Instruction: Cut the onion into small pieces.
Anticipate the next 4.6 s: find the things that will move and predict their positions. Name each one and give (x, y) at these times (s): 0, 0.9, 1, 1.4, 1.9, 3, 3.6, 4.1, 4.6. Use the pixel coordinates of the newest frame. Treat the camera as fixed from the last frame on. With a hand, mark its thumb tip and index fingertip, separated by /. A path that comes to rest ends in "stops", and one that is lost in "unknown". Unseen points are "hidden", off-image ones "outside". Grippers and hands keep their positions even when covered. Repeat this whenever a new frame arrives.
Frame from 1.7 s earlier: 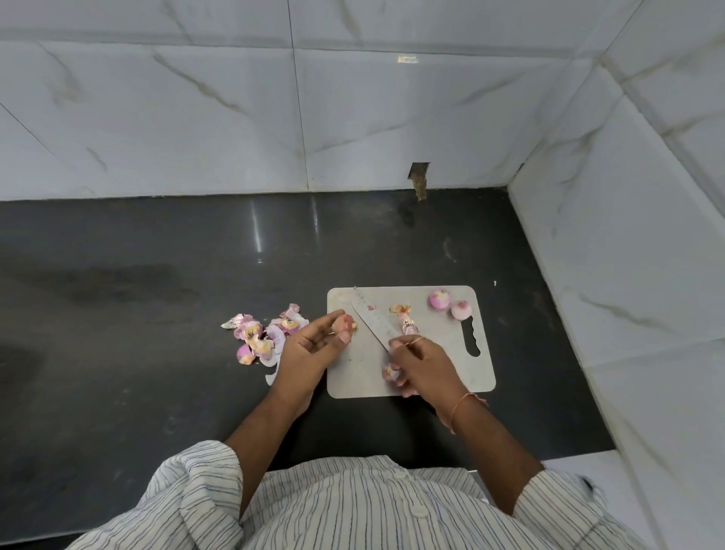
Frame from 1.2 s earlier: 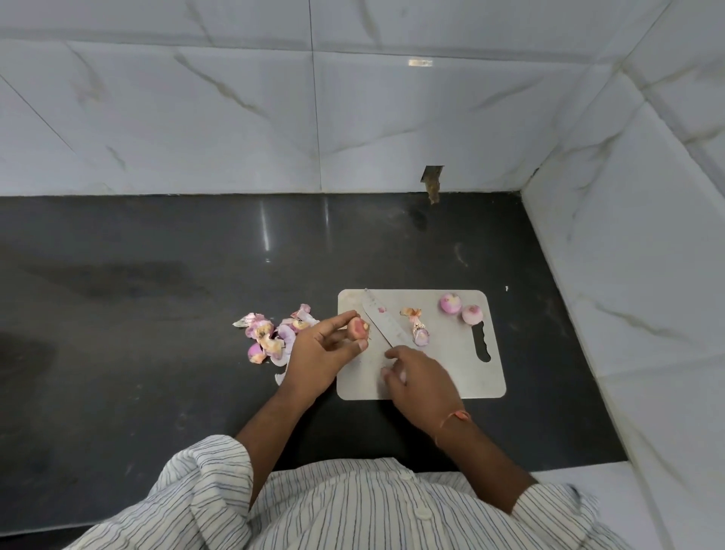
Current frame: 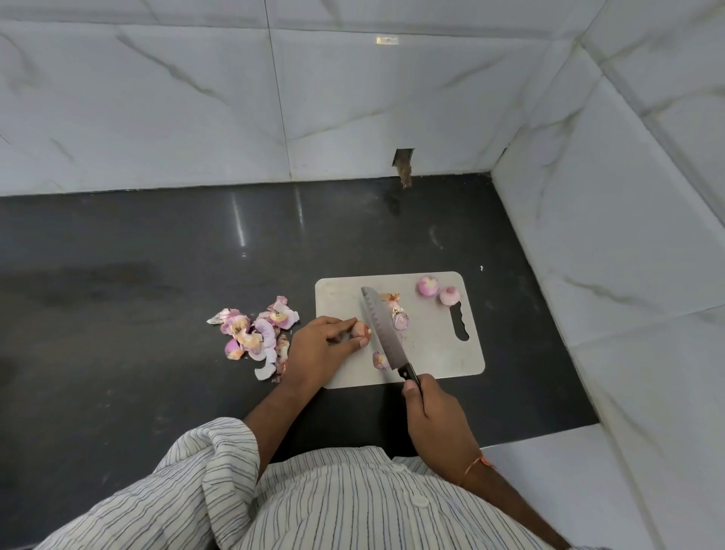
black-handled kitchen knife: (394, 349) (384, 356) (383, 356) (380, 352) (381, 358) (376, 349) (385, 378) (392, 368) (392, 350)
papery onion end slice: hidden hidden hidden hidden hidden hidden (371, 334) (377, 326) (376, 320)
right hand: (409, 382)/(407, 397) (392, 388)/(399, 395) (392, 391)/(399, 397) (384, 382)/(391, 392) (387, 395)/(393, 401) (381, 379)/(388, 390) (391, 415)/(400, 422) (400, 401)/(408, 410) (399, 389)/(403, 396)

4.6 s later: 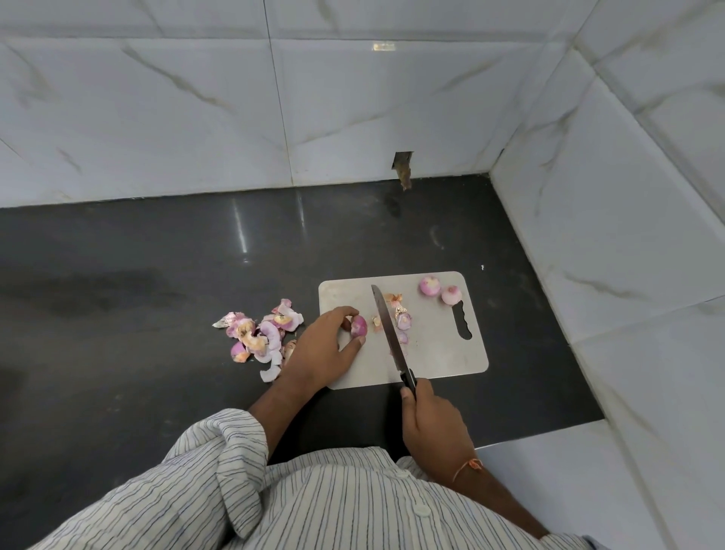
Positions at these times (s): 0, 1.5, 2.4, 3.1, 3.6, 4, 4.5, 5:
black-handled kitchen knife: (397, 349) (382, 347) (377, 344) (377, 358) (396, 384) (400, 390) (404, 366) (399, 361)
left hand: (360, 335)/(357, 313) (363, 335)/(353, 315) (358, 331)/(351, 316) (353, 333)/(351, 320) (345, 331)/(352, 314) (366, 347)/(358, 321) (344, 329)/(347, 309) (349, 324)/(349, 314)
right hand: (404, 388)/(408, 395) (390, 393)/(396, 399) (383, 387)/(392, 395) (381, 398)/(388, 404) (401, 416)/(409, 426) (402, 414)/(409, 424) (409, 389)/(417, 392) (404, 380)/(421, 367)

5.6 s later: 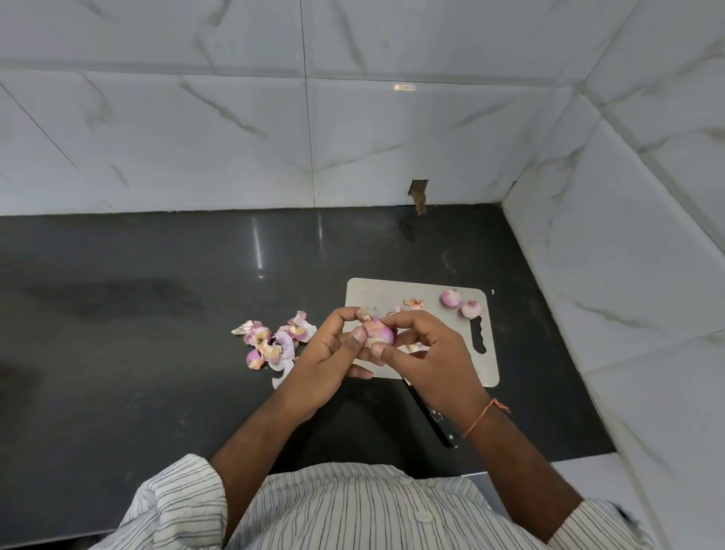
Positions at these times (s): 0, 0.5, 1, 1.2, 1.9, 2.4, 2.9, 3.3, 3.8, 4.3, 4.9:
small red onion: (378, 333) (388, 330) (386, 335) (379, 341) (376, 344) (370, 358) (375, 349) (383, 340) (375, 336) (364, 345) (370, 339)
black-handled kitchen knife: (412, 388) (412, 388) (412, 388) (412, 388) (412, 388) (412, 388) (412, 388) (412, 388) (437, 342) (446, 330) (442, 324)
left hand: (363, 330)/(370, 319) (364, 331)/(370, 323) (318, 348)/(315, 353) (330, 347)/(329, 315) (356, 334)/(363, 332) (306, 347)/(323, 345) (372, 362)/(375, 335) (380, 353)/(380, 329) (371, 344)/(371, 331) (369, 357)/(361, 342) (374, 347)/(367, 328)
right hand: (379, 343)/(384, 323) (388, 336)/(389, 319) (390, 344)/(390, 325) (379, 347)/(382, 328) (383, 341)/(368, 333) (375, 358)/(373, 344) (379, 357)/(381, 334) (395, 345)/(392, 327) (414, 393)/(438, 382) (429, 387)/(440, 384) (432, 369)/(437, 389)

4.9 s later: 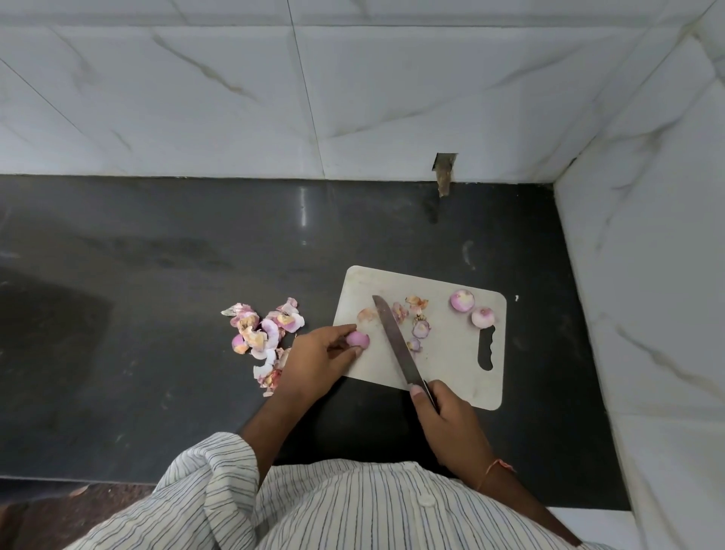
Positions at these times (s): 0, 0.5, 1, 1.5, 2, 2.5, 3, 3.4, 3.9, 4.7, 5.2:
small red onion: (357, 340) (358, 335) (356, 333) (356, 334) (356, 333) (360, 341) (361, 346) (362, 350) (371, 339) (379, 349) (375, 355)
black-handled kitchen knife: (407, 362) (389, 367) (380, 367) (377, 367) (374, 365) (387, 373) (398, 367) (408, 355) (371, 321) stops
left hand: (359, 350)/(355, 327) (358, 339)/(355, 324) (357, 336)/(357, 326) (356, 338)/(353, 325) (356, 339)/(354, 325) (357, 347)/(354, 334) (361, 351)/(357, 339) (359, 360)/(356, 345) (365, 349)/(362, 320) (383, 368)/(369, 336) (381, 371)/(355, 358)
right hand: (416, 387)/(418, 408) (401, 390)/(404, 415) (387, 394)/(392, 406) (379, 399)/(388, 405) (375, 399)/(386, 405) (394, 403)/(404, 412) (412, 381)/(427, 406) (412, 376)/(429, 376) (373, 345)/(368, 329) (386, 343)/(372, 339) (383, 348)/(369, 344)

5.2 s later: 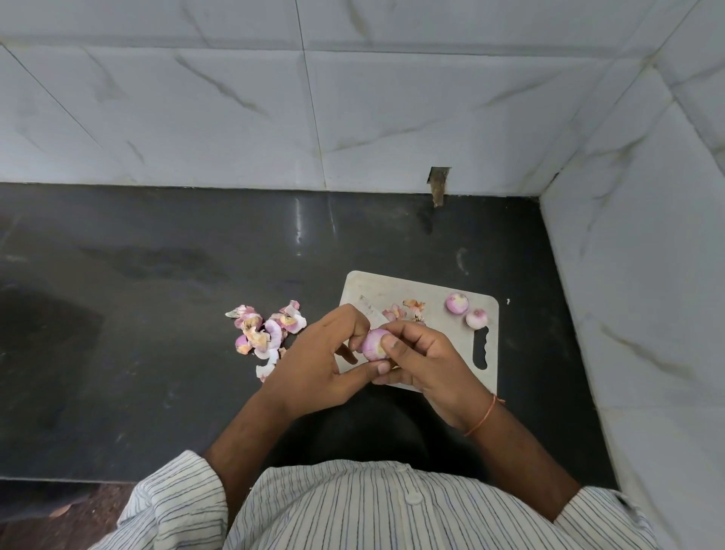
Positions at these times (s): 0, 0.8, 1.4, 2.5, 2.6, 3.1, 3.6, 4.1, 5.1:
small red onion: (377, 345) (382, 336) (382, 339) (384, 329) (384, 334) (385, 336) (383, 354) (381, 364) (349, 374)
purple outer onion layer: hidden hidden hidden (357, 334) (358, 338) (343, 339) (335, 336) (340, 361) (320, 363)
left hand: (383, 360)/(359, 347) (377, 343)/(367, 330) (377, 346)/(366, 334) (371, 341)/(362, 325) (370, 347)/(363, 327) (361, 336)/(364, 319) (346, 327)/(361, 317) (328, 348)/(357, 335) (337, 342)/(345, 380)
right hand: (385, 337)/(371, 336) (386, 335)/(379, 323) (387, 337)/(378, 324) (398, 329)/(377, 317) (398, 327)/(375, 320) (388, 343)/(383, 322) (385, 356)/(375, 340) (382, 364)/(384, 348) (357, 374)/(356, 353)

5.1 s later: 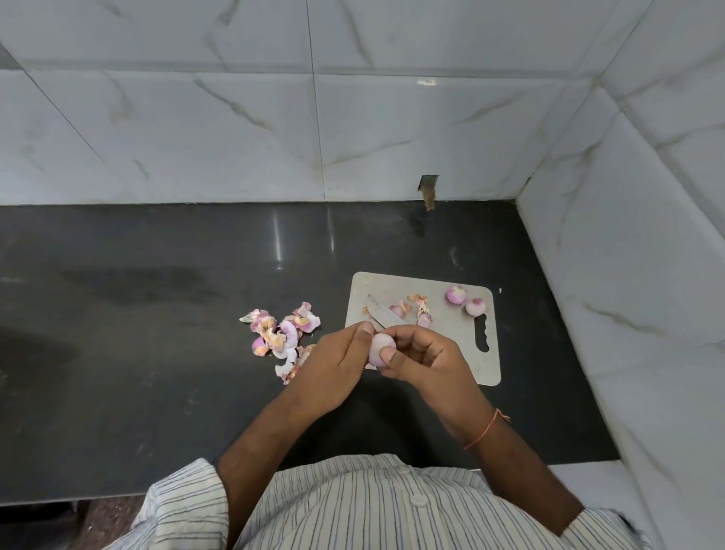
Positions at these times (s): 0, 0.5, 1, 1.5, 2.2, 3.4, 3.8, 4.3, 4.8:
small red onion: (382, 349) (363, 330) (363, 318) (367, 320) (365, 329) (451, 322) stops
black-handled kitchen knife: (387, 318) (387, 318) (387, 318) (387, 318) (387, 318) (387, 318) (412, 343) (427, 320) (433, 333)
purple outer onion layer: (350, 346) (341, 348) (338, 332) (335, 316) (299, 332) (288, 327) stops
left hand: (366, 323)/(378, 356) (348, 314)/(362, 333) (354, 323)/(365, 320) (354, 311)/(355, 305) (296, 339)/(302, 325) (326, 367)/(330, 360) (330, 352)/(343, 343) (379, 368)/(379, 331) (355, 369)/(348, 332)
right hand: (387, 351)/(383, 334) (367, 329)/(366, 314) (376, 316)/(368, 306) (365, 312)/(365, 295) (365, 336)/(367, 320) (452, 334)/(449, 311) (412, 354)/(423, 344) (441, 339)/(435, 336) (445, 352)/(441, 354)

